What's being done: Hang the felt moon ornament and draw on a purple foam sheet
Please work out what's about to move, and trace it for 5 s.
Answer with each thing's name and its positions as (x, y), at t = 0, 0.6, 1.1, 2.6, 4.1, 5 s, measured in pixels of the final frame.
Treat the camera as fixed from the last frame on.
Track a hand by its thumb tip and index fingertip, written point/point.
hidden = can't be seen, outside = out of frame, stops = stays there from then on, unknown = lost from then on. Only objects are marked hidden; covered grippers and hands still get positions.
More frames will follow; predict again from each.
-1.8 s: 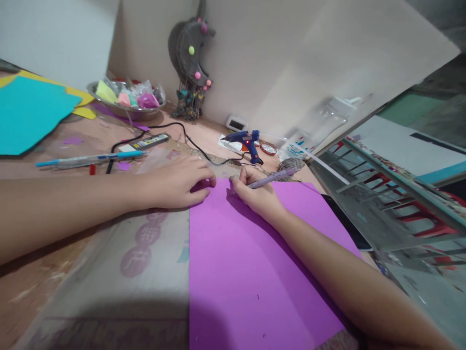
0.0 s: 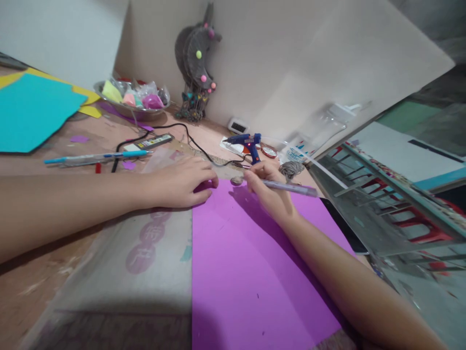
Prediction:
purple pen: (284, 187) (268, 202) (270, 208) (268, 186) (270, 182) (272, 182)
small round metal coin: (237, 181) (234, 192) (231, 201) (243, 173) stops
left hand: (209, 192)/(212, 189) (210, 191)/(218, 189) (209, 191)/(218, 190) (245, 271)/(241, 270) (208, 183)/(212, 184) (207, 183)/(213, 184)
right hand: (243, 173)/(249, 181) (234, 194)/(235, 192) (229, 199)/(232, 198) (243, 171)/(246, 171) (234, 181)/(246, 185) (237, 183)/(248, 188)

